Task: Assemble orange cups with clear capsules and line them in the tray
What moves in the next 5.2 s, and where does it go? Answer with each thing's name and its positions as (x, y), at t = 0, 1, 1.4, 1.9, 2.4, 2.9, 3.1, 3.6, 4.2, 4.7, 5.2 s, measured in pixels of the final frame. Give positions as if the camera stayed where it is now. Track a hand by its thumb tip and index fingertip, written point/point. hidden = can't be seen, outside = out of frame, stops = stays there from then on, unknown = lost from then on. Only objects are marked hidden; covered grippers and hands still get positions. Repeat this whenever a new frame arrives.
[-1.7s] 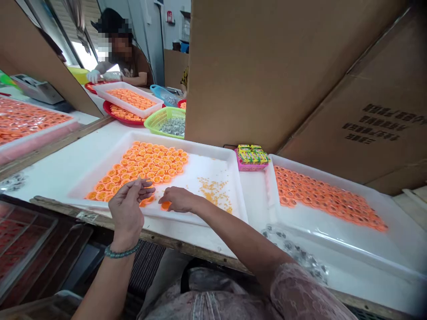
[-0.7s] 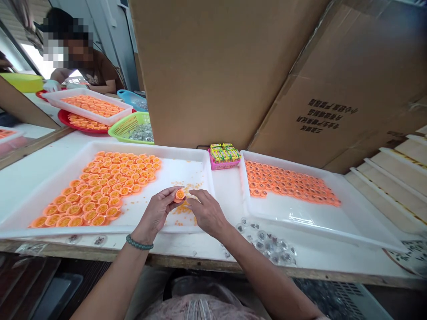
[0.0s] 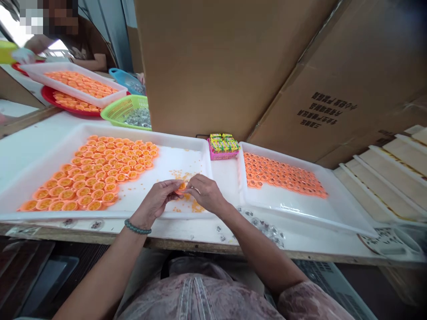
small wooden stick: (195, 189) (181, 186) (180, 184) (178, 184) (180, 181) (177, 179) (178, 180) (178, 180) (179, 181) (178, 183) hidden
clear plastic capsule: hidden (212, 220) (213, 221) (228, 212) (201, 199) (187, 186) (187, 185) (189, 186) (191, 186) (184, 187) (183, 188)
left hand: (183, 184)/(185, 183) (189, 189)/(186, 185) (187, 186)/(185, 183) (186, 185)/(184, 184) (180, 180)/(184, 181) (180, 180)/(184, 178) (181, 180)/(184, 179) (180, 182)/(184, 180) (182, 183)/(185, 181) stops
right hand: (188, 188)/(188, 189) (223, 218)/(222, 220) (212, 228)/(212, 228) (231, 211)/(229, 204) (206, 197)/(206, 191) (184, 188)/(186, 186) (183, 186)/(186, 184) (191, 190)/(192, 187) (192, 188)/(194, 185) (185, 187)/(184, 184) (186, 188)/(185, 184)

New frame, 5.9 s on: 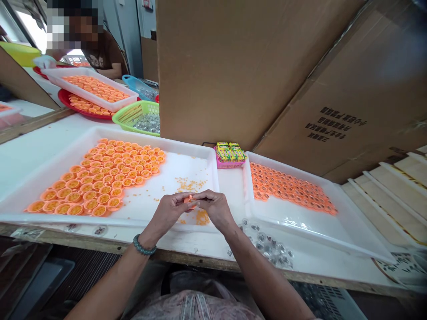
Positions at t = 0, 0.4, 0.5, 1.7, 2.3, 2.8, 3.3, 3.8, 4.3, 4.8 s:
orange plastic cup: (189, 202) (190, 201) (190, 202) (199, 204) hidden hidden hidden hidden (274, 199) (274, 199)
orange plastic cup: hidden hidden hidden hidden hidden hidden (154, 168) (169, 175) (185, 185) (190, 194)
small wooden stick: hidden hidden hidden hidden (199, 199) (202, 203) (188, 201) (188, 198) (166, 181) (188, 187)
left hand: (197, 202)/(199, 194) (196, 204)/(196, 195) (196, 203)/(197, 195) (202, 211)/(198, 206) (202, 207)/(199, 202) (207, 207)/(204, 205) (193, 200)/(193, 212) (191, 196)/(192, 208) (171, 183)/(172, 178) (188, 191)/(191, 186)

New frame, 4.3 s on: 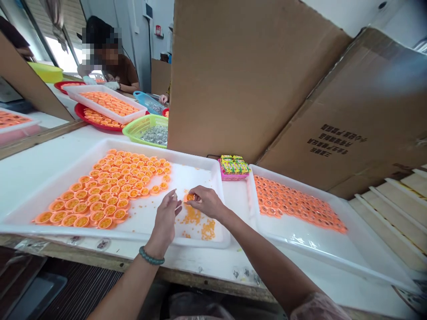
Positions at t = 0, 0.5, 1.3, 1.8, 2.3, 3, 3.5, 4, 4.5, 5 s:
orange plastic cup: (190, 197) (196, 207) (191, 207) (198, 211) (197, 211) (197, 214) stops
small wooden stick: (171, 194) (193, 201) (198, 204) (201, 206) (200, 216) (192, 208) (194, 208) stops
clear plastic capsule: hidden hidden hidden hidden hidden hidden hidden (250, 246) (247, 246) (242, 233)
left hand: (177, 196)/(177, 191) (194, 204)/(196, 200) (192, 203)/(192, 198) (197, 205)/(198, 207) (201, 207)/(199, 208) (202, 209)/(198, 207) (202, 210)/(200, 207) (202, 208)/(199, 209) (204, 211)/(200, 209) (204, 211)/(201, 209)
right hand: (187, 202)/(187, 196) (202, 209)/(196, 206) (194, 223)/(193, 205) (203, 212)/(197, 206) (198, 216)/(202, 219) (208, 228)/(201, 223) (213, 230)/(207, 223) (249, 224)/(243, 222) (246, 249)/(242, 247) (242, 236)/(244, 234)

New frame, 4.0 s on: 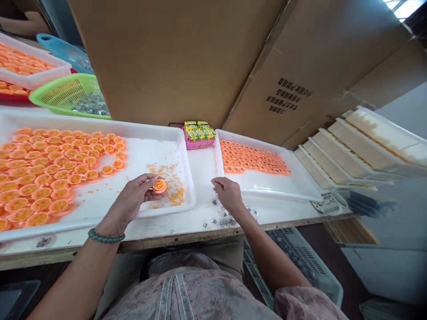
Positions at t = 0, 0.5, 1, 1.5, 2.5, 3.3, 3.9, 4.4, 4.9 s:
orange plastic cup: (159, 186) (158, 187) (160, 188) (165, 186) (162, 186) (164, 192) (163, 189) (216, 180) (254, 173)
small wooden stick: (154, 178) (156, 180) (155, 181) (156, 179) hidden hidden hidden (160, 182) (162, 182)
clear plastic capsule: (215, 202) (214, 203) (205, 193) (171, 183) (158, 182) (159, 188) hidden hidden hidden
left hand: (160, 178)/(160, 180) (164, 181)/(162, 180) (164, 181)/(163, 180) (163, 182)/(165, 177) (164, 186)/(166, 179) (163, 187)/(163, 185) (170, 191)/(162, 176) (166, 187)/(164, 181) (166, 184)/(163, 182)
right hand: (213, 184)/(208, 184) (214, 205)/(211, 204) (206, 195)/(208, 193) (175, 184)/(176, 182) (166, 185)/(165, 181) (164, 185)/(166, 184) (165, 188)/(166, 188) unknown

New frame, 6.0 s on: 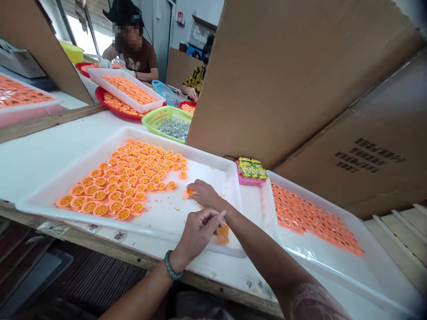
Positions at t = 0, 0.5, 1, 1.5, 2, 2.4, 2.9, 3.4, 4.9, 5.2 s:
orange plastic cup: (190, 192) (224, 213) (224, 217) (221, 210) (219, 215) (220, 217) (219, 222) (220, 223) (221, 220) (222, 220)
small wooden stick: (220, 216) (215, 209) (267, 231) (247, 221) (229, 212) (257, 223) hidden hidden hidden hidden
clear plastic capsule: hidden hidden hidden hidden hidden hidden hidden (255, 244) (268, 245) (270, 250)
left hand: (222, 215)/(224, 225) (222, 212)/(224, 206) (221, 213)/(224, 208) (213, 205)/(219, 204) (221, 212)/(221, 210) (220, 211)/(220, 211) (224, 218)/(220, 213) (223, 219)/(220, 214) (226, 216)/(221, 212) (227, 217)/(222, 213)
right hand: (190, 196)/(188, 190) (221, 218)/(217, 207) (264, 229)/(256, 221) (224, 226)/(220, 229) (229, 217)/(223, 214) (258, 225)/(250, 221) (253, 249)/(245, 242) (256, 248)/(250, 244) (275, 253)/(272, 239) (277, 259)/(272, 244)

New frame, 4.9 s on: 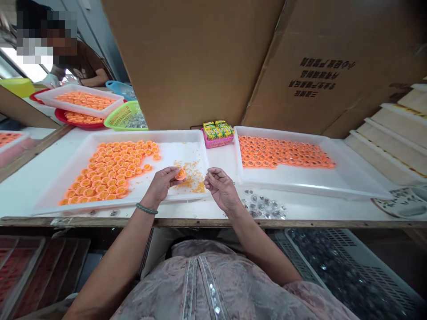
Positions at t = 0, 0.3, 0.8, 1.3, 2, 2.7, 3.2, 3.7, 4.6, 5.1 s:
orange plastic cup: (180, 175) (181, 174) (182, 174) (182, 175) (180, 173) (179, 173) (180, 174) (182, 175) (176, 167) (174, 166)
clear plastic capsule: (207, 176) (213, 180) (219, 180) (210, 175) (197, 165) (194, 167) (194, 168) (190, 170) (185, 167) (178, 166)
left hand: (181, 170)/(181, 170) (182, 170)/(182, 170) (183, 170)/(183, 170) (181, 170)/(182, 170) (179, 169)/(182, 167) (179, 168)/(182, 167) (179, 170)/(183, 167) (182, 172)/(186, 169) (173, 167)/(177, 162) (172, 169)/(173, 161)
right hand: (211, 178)/(212, 172) (216, 183)/(216, 176) (221, 184)/(220, 175) (210, 180)/(209, 169) (198, 167)/(197, 161) (196, 168)/(198, 165) (196, 168)/(197, 160) (189, 170)/(188, 166) (184, 163)/(188, 166) (178, 163)/(180, 167)

